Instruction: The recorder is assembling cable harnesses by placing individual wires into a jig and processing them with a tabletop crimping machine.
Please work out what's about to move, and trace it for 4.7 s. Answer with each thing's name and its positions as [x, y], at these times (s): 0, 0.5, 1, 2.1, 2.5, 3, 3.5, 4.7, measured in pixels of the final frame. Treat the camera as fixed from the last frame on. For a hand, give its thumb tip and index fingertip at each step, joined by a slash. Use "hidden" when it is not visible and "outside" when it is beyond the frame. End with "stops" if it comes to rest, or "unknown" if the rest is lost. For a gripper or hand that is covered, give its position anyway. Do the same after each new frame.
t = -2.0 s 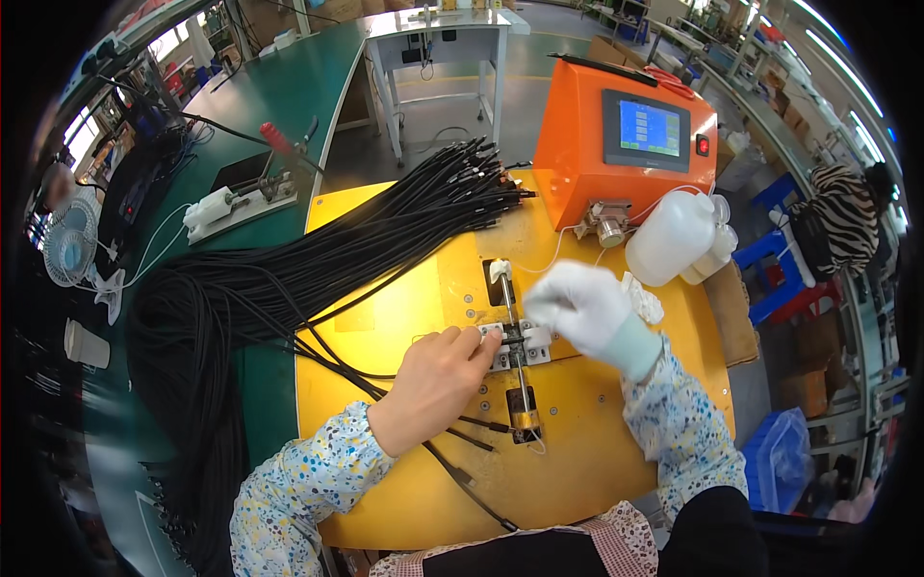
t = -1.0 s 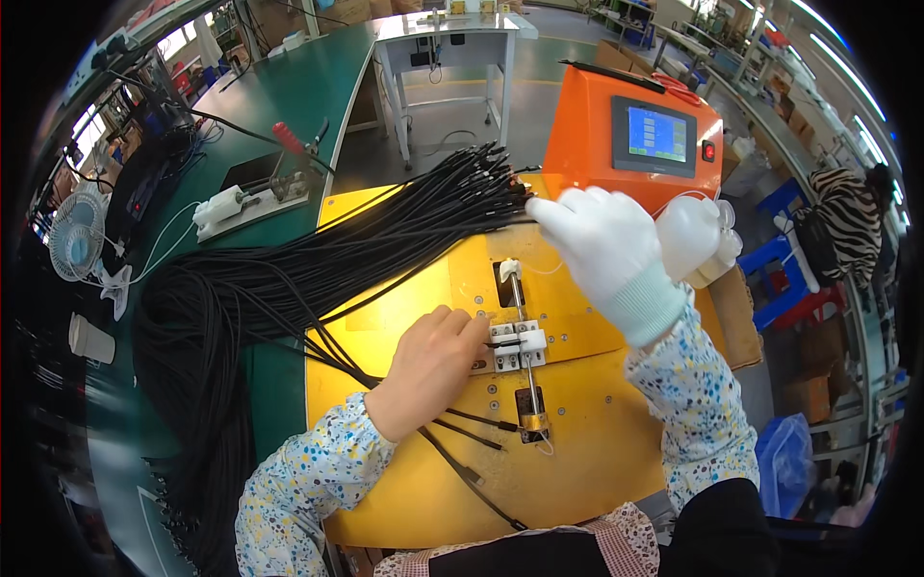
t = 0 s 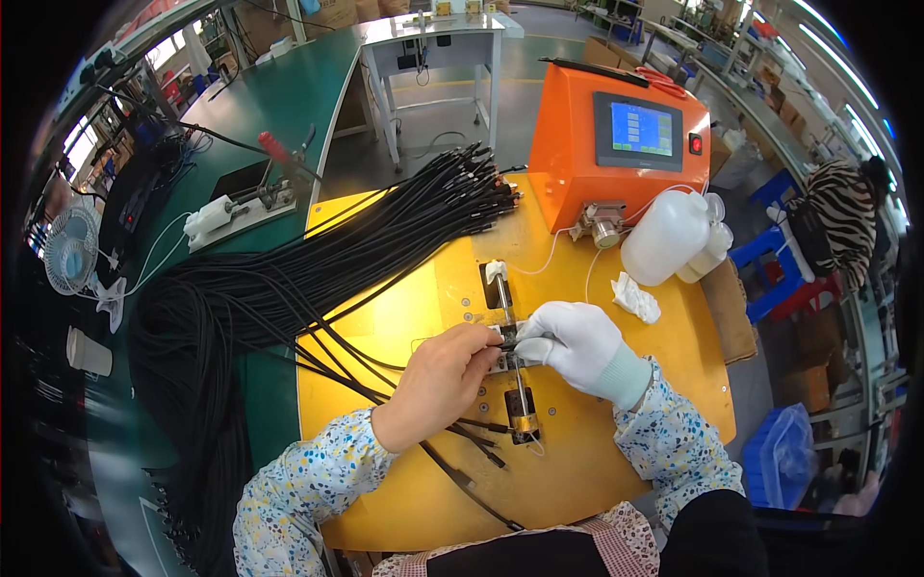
black cable: hidden hidden hidden [451, 248] [451, 248] [451, 248] [438, 252] [501, 324]
left hand: [493, 360]/[500, 342] [471, 368]/[488, 336] [476, 368]/[489, 337] [494, 361]/[492, 355] [494, 361]/[493, 360] [473, 367]/[492, 339] [470, 369]/[497, 338] [477, 398]/[491, 380]
right hand: [521, 352]/[529, 343] [493, 245]/[492, 231] [457, 201]/[462, 198] [535, 343]/[529, 339] [533, 338]/[529, 345] [525, 342]/[526, 335] [476, 243]/[475, 240] [525, 336]/[523, 323]

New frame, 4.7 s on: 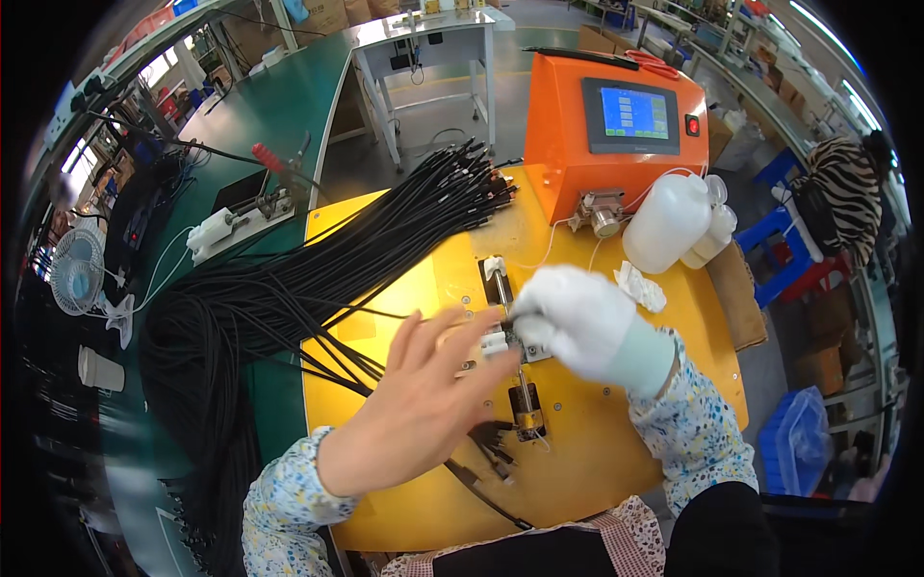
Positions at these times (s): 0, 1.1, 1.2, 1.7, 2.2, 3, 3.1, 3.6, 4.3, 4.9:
black cable: [498, 322] [513, 338] [517, 338] [501, 341] [476, 357] hidden hidden hidden hidden hidden
black cable: hidden hidden hidden hidden [457, 270] [511, 334] [511, 334] [514, 337] [493, 343] hidden
black cable: hidden hidden hidden hidden hidden hidden hidden hidden [472, 217] [506, 340]
left hand: [480, 397]/[493, 378] [474, 368]/[493, 335] [475, 367]/[500, 335] [468, 364]/[491, 333] [455, 372]/[469, 354] [473, 362]/[492, 338] [473, 367]/[494, 338] [474, 366]/[499, 336] [467, 353]/[474, 338] [491, 355]/[489, 355]
right hand: [526, 331]/[524, 319] [479, 223]/[476, 214] [464, 208]/[458, 201] [485, 198]/[473, 195] [536, 267]/[525, 255] [532, 335]/[533, 329] [532, 334]/[534, 330] [467, 218]/[463, 209] [498, 211]/[502, 204] [537, 339]/[528, 328]

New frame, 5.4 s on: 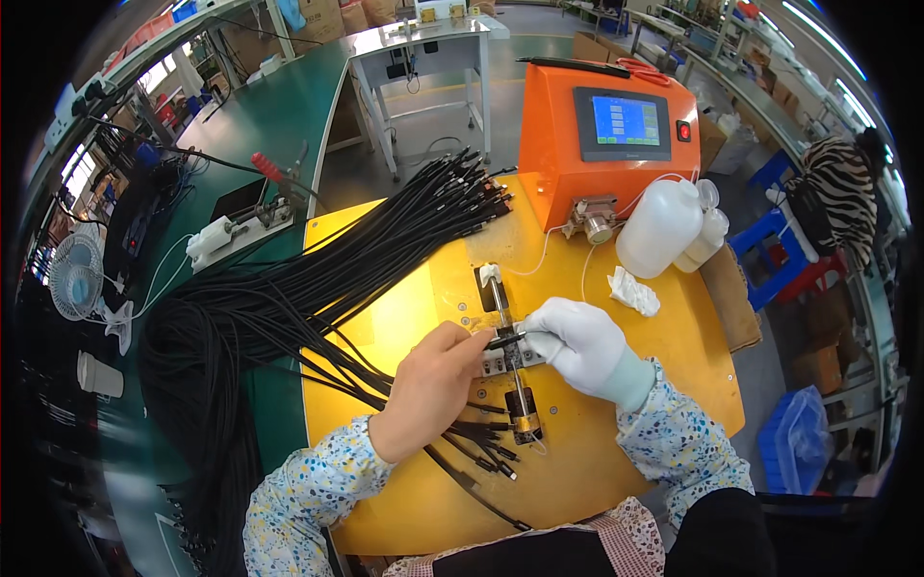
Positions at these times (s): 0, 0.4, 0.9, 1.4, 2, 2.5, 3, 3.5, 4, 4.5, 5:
crumpled white tissue: [634, 291] [634, 291] [634, 291] [634, 291] [589, 313] [514, 350] [534, 339] [648, 270] [635, 293] [651, 296] [651, 296]
left hand: [480, 360]/[489, 342] [463, 373]/[493, 339] [467, 371]/[489, 344] [463, 359]/[466, 349] [476, 471]/[463, 462] [488, 438]/[477, 444] [489, 441]/[476, 446] [480, 440]/[474, 445] [322, 213]/[317, 210] [247, 224]/[255, 232] [304, 324]/[297, 299]
right hand: [528, 344]/[527, 336] [546, 321]/[543, 311] [549, 322]/[548, 307] [564, 311]/[560, 294] [603, 328]/[600, 318] [524, 352]/[535, 353] [543, 351]/[554, 358] [660, 281]/[671, 281] [639, 308]/[640, 296] [434, 276]/[431, 249] [385, 189]/[380, 193]

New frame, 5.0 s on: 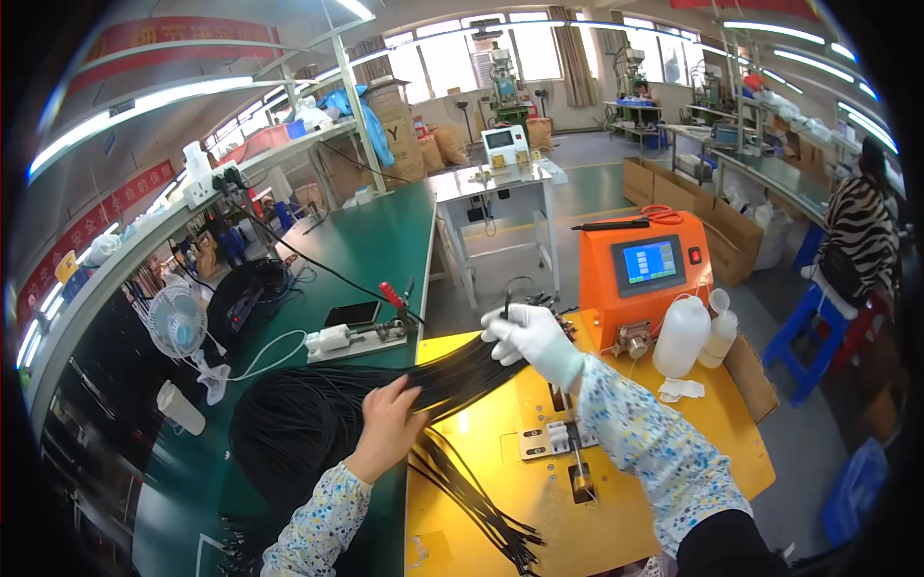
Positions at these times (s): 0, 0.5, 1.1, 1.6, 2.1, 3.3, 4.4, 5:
black cable: [504, 313] [563, 403] [569, 428] [571, 431] [574, 432] [541, 507] stops
left hand: [417, 411]/[415, 392] [551, 415]/[551, 414] [561, 436]/[559, 439] [541, 452]/[559, 429] [546, 454]/[562, 427] [560, 449]/[560, 443] [550, 449]/[563, 428] [548, 452]/[563, 430]
right hand: [490, 321]/[485, 323] [581, 398]/[572, 394] [578, 427]/[579, 432] [588, 433]/[588, 429] [565, 345]/[566, 346] [584, 446]/[585, 433] [586, 435]/[583, 425] [568, 369]/[568, 370]

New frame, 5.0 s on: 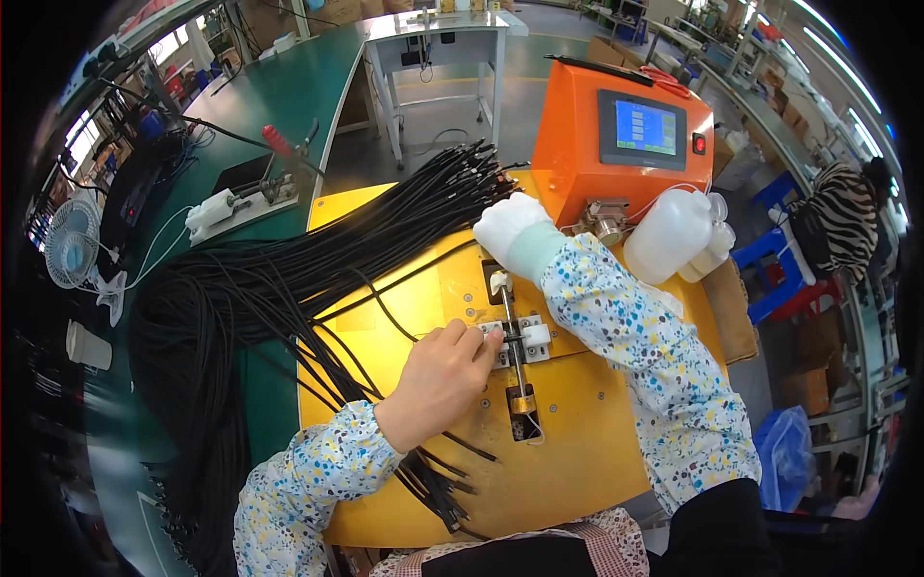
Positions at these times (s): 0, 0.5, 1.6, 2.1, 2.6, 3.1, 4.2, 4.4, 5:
black cable: [450, 252] [464, 284] [511, 343] [510, 352] [503, 338] [507, 338] [496, 440] stops
left hand: [475, 362]/[496, 335] [464, 362]/[480, 337] [494, 353]/[492, 344] [496, 359]/[492, 355] [464, 369]/[483, 333] stops
right hand: [504, 245]/[503, 245] [532, 279]/[530, 274] [530, 339]/[533, 342] [518, 350]/[521, 354] [502, 260]/[504, 250] [451, 210]/[445, 200] [522, 339]/[528, 333] [520, 282]/[526, 273] [456, 206]/[457, 202]

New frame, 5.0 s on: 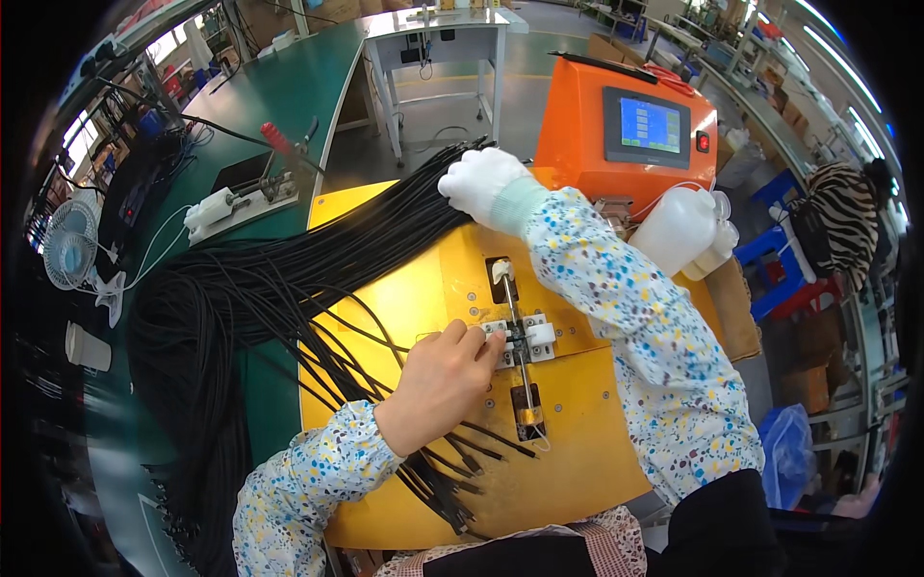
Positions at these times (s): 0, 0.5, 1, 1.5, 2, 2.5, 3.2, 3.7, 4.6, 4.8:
black cable: [514, 339] [498, 341] [490, 405] stops
black cable: hidden [486, 206] [510, 338] [516, 341] [511, 338] [515, 338] [497, 341] hidden hidden hidden
black cable: hidden hidden hidden hidden hidden hidden [471, 240] [507, 348] [512, 338] [519, 338]
left hand: [473, 365]/[496, 337] [468, 347]/[471, 336] [501, 359]/[500, 338] [496, 361]/[491, 360] [475, 361]/[497, 334] [476, 367]/[500, 334] [468, 347]/[473, 329] [493, 358]/[492, 342] [474, 367]/[490, 330] [477, 365]/[499, 330]
right hand: [464, 203]/[464, 199] [527, 202]/[512, 192] [527, 342]/[527, 334] [533, 333]/[531, 338] [533, 339]/[536, 331] [468, 211]/[462, 199] [509, 238]/[513, 230] [522, 354]/[523, 343] [493, 228]/[495, 219] [476, 221]/[480, 219]

